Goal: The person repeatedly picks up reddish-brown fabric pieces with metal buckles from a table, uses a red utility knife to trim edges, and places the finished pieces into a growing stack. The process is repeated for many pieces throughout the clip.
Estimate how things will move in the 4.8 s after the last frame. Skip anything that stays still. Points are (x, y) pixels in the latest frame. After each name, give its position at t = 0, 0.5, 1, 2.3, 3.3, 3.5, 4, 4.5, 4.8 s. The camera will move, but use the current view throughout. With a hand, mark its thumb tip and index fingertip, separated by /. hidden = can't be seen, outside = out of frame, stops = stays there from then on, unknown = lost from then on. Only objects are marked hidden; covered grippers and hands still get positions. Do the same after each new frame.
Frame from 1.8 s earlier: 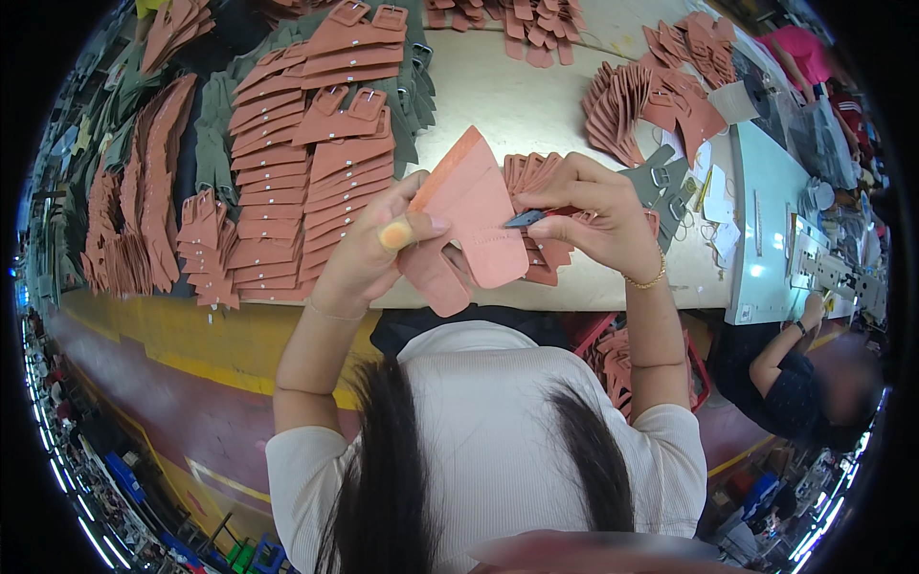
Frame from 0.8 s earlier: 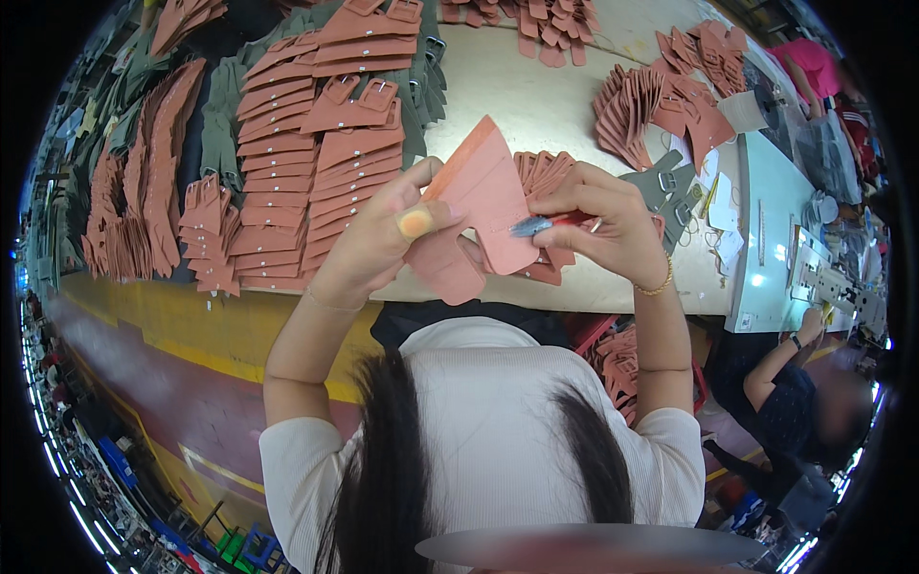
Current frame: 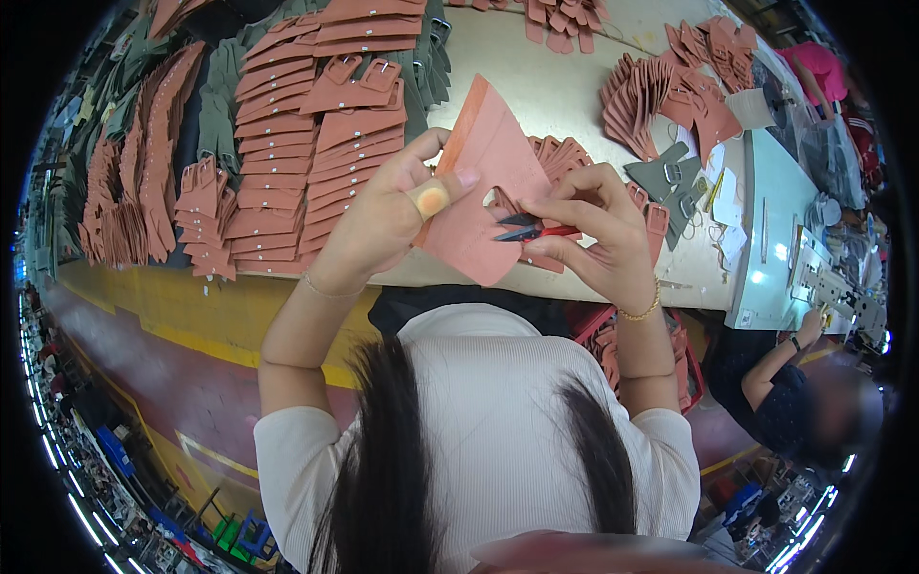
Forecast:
red thread snips: (538, 228) (524, 234) (522, 232) (526, 230) (556, 189) (562, 186) (568, 172) (546, 172) (547, 173)
reddish-brown double-buckle fabric piece: (484, 179) (493, 190) (492, 191) (494, 189) (467, 146) (486, 165) (486, 184) (480, 175) (483, 177)
left hand: (475, 171)/(485, 150) (493, 184)/(499, 160) (490, 172)/(500, 156) (488, 173)/(495, 158) (473, 183)/(463, 158) (487, 199)/(479, 164) (482, 187)/(480, 146) (494, 181)/(478, 135) (498, 189)/(485, 145)
right hand: (528, 252)/(528, 201) (521, 258)/(512, 209) (519, 254)/(515, 216) (525, 248)/(523, 212) (520, 187)/(527, 184) (514, 181)/(521, 189) (542, 188)/(573, 159) (540, 189)/(563, 162) (539, 188)/(564, 165)

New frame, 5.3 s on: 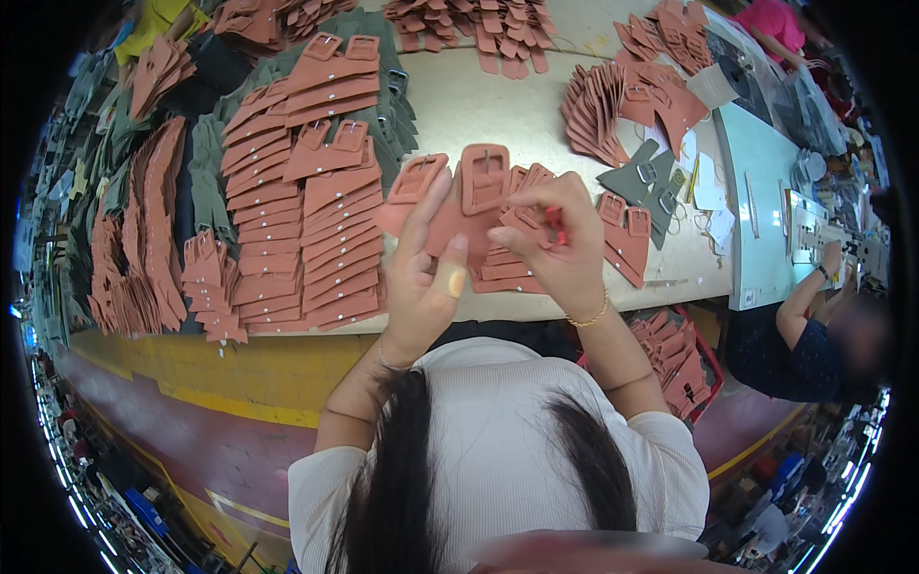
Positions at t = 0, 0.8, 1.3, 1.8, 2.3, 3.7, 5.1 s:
red thread snips: (554, 225) (541, 192) (479, 202) (479, 199) (533, 221) (611, 188) (519, 228)
reddish-brown double-buckle fabric piece: (452, 212) (458, 220) (464, 228) (464, 228) (472, 223) (455, 238) (465, 237)
left hand: (461, 238)/(447, 178) (452, 246)/(406, 170) (465, 256)/(404, 180) (465, 254)/(413, 182) (467, 249)/(381, 185) (419, 247)/(418, 185) (363, 238)/(363, 219)
right hand: (497, 233)/(510, 198) (500, 225)/(516, 155) (478, 220)/(480, 176) (481, 219)/(482, 175) (479, 225)/(487, 174) (577, 163)/(587, 120) (488, 231)/(484, 216)

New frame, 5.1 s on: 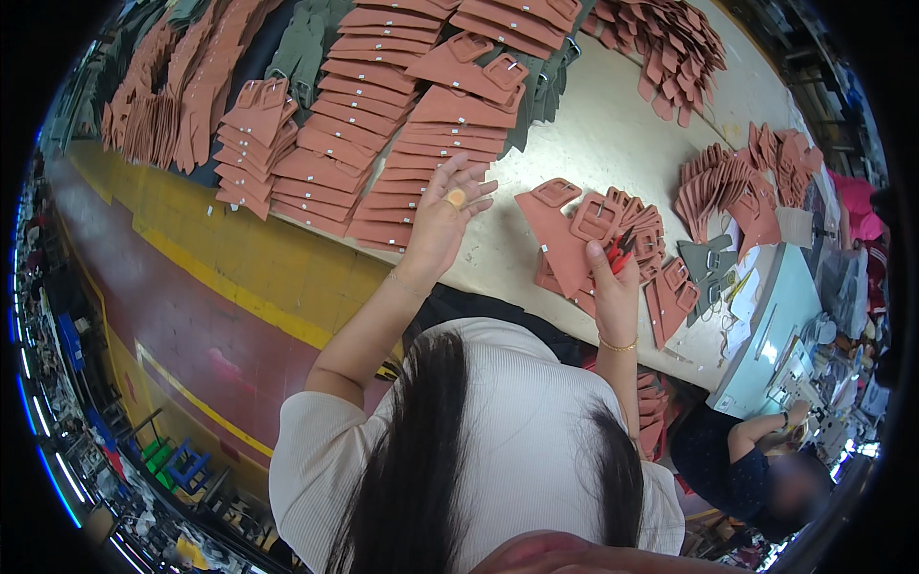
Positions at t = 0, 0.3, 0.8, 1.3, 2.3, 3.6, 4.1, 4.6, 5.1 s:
red thread snips: (619, 254) (617, 254) (618, 255) (616, 248) (598, 251) (601, 254) (599, 254) (598, 251) (590, 245)
reddish-brown double-buckle fabric piece: (566, 232) (565, 233) (567, 239) (565, 230) (548, 232) (552, 237) (547, 238) stops
left hand: (466, 177)/(468, 157) (473, 180)/(467, 156) (479, 186)/(454, 151) (479, 184)/(452, 153) (469, 185)/(441, 158) (402, 173)/(409, 134) (402, 184)/(410, 137) (399, 196)/(411, 142) (399, 213)/(410, 154)
right hand: (594, 242)/(590, 224) (593, 241)/(590, 223) (592, 242)/(591, 228) (590, 238)/(591, 222) (574, 242)/(573, 223) (577, 241)/(574, 225) (573, 242)/(569, 227) (570, 241)/(566, 227) (561, 238)/(557, 223)

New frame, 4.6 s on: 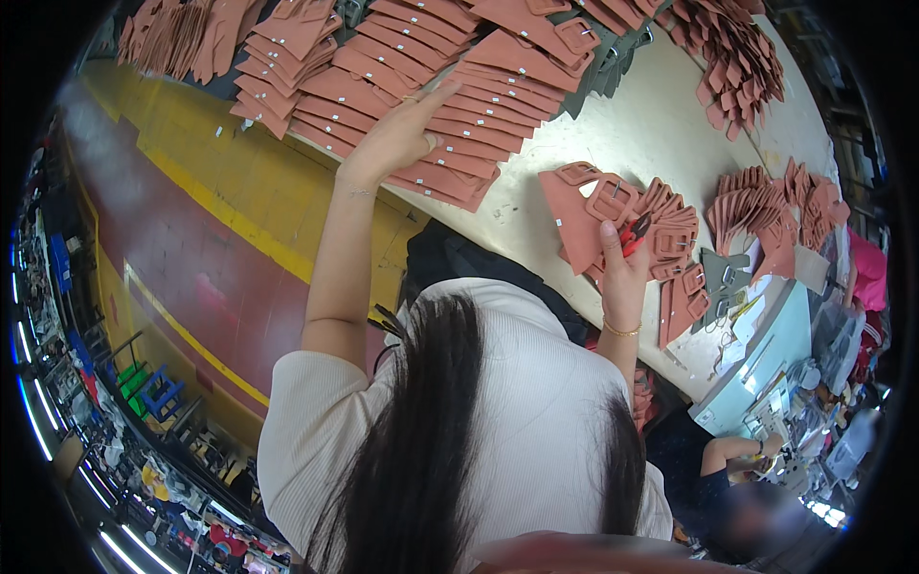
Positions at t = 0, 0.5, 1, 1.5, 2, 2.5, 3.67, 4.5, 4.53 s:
red thread snips: (633, 238) (624, 230) (618, 212) (606, 200) (604, 200) (612, 208) (542, 170) (671, 232) (686, 238)
reddish-brown double-buckle fabric piece: (584, 212) (562, 208) (534, 184) (505, 172) (512, 172) (534, 187) (359, 79) (304, 11) (313, 7)
left hand: (434, 136)/(460, 82) (430, 154)/(455, 95) (444, 163)/(413, 92) (448, 165)/(414, 98) (313, 155)/(312, 142) (327, 139)/(332, 146) (363, 84)/(353, 74) (284, 9)/(279, 21) outside/(278, 11)
right hand: (608, 221)/(605, 206) (597, 216)/(594, 199) (591, 199)/(590, 192) (579, 187)/(576, 188) (573, 194)/(573, 187) (585, 199)/(582, 186) (508, 165)/(505, 136) (644, 209)/(637, 190) (664, 214)/(658, 194)

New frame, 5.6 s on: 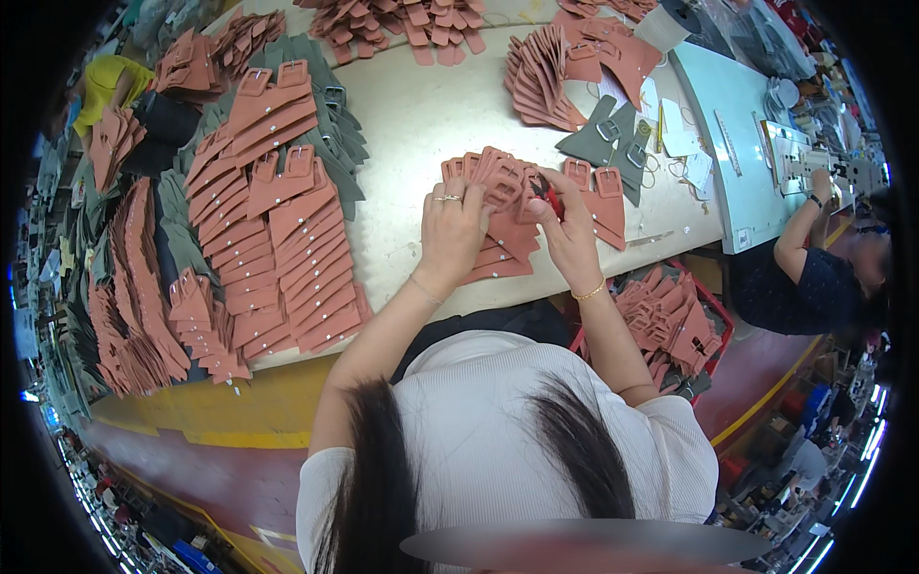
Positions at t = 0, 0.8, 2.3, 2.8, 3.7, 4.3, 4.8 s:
red thread snips: (549, 198) (496, 224) (486, 251) (511, 205) (468, 219) (467, 220) (487, 235)
reddish-brown double-buckle fabric piece: (491, 198) (470, 237) (452, 239) (430, 239) (400, 246) (406, 249) (410, 241)
left hand: (489, 211)/(481, 194) (463, 243)/(440, 192) (448, 262)/(438, 212) (380, 243)/(376, 193) (430, 242)/(402, 198) (437, 242)/(421, 204) (379, 234)/(406, 191)
right hand: (533, 201)/(540, 172) (490, 235)/(487, 200) (459, 244)/(459, 231) (467, 221)/(462, 180) (461, 234)/(472, 207) (461, 232)/(475, 215) (440, 249)/(461, 229)

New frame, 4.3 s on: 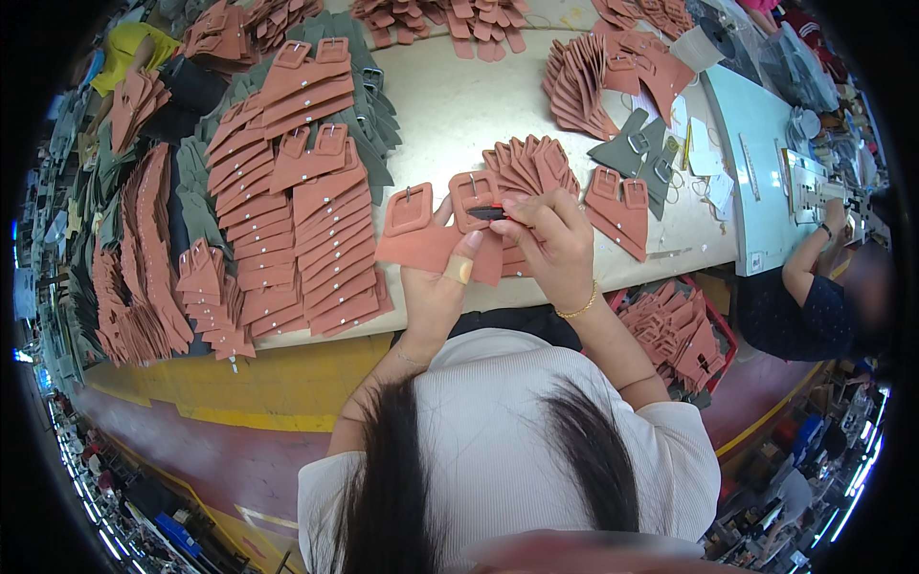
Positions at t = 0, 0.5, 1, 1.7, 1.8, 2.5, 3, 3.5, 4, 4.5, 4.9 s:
red thread snips: (504, 215) (524, 232) (530, 236) (540, 206) (523, 223) (520, 230) (520, 230) (512, 229) (526, 209) (517, 216) (519, 220)
reddish-brown double-buckle fabric piece: (444, 237) (449, 230) (447, 235) (451, 240) (447, 238) (449, 237) (452, 237) (450, 233) (435, 185) (453, 204) (459, 205)
left hand: (474, 234)/(459, 194) (417, 219)/(443, 180) (420, 213)/(453, 205) (450, 228)/(451, 212) (449, 233)/(452, 218) (454, 225)/(456, 212) (460, 232)/(462, 220) (451, 221)/(453, 212) (447, 207)/(418, 152) (455, 219)/(438, 166) (458, 216)/(442, 172)
right hand: (497, 226)/(513, 211) (476, 241)/(498, 223) (519, 228)/(494, 196) (517, 236)/(520, 197) (518, 243)/(517, 209) (516, 252)/(512, 222) (515, 249)/(515, 221) (514, 244)/(521, 225) (518, 228)/(519, 191) (515, 235)/(509, 201) (516, 233)/(512, 206)

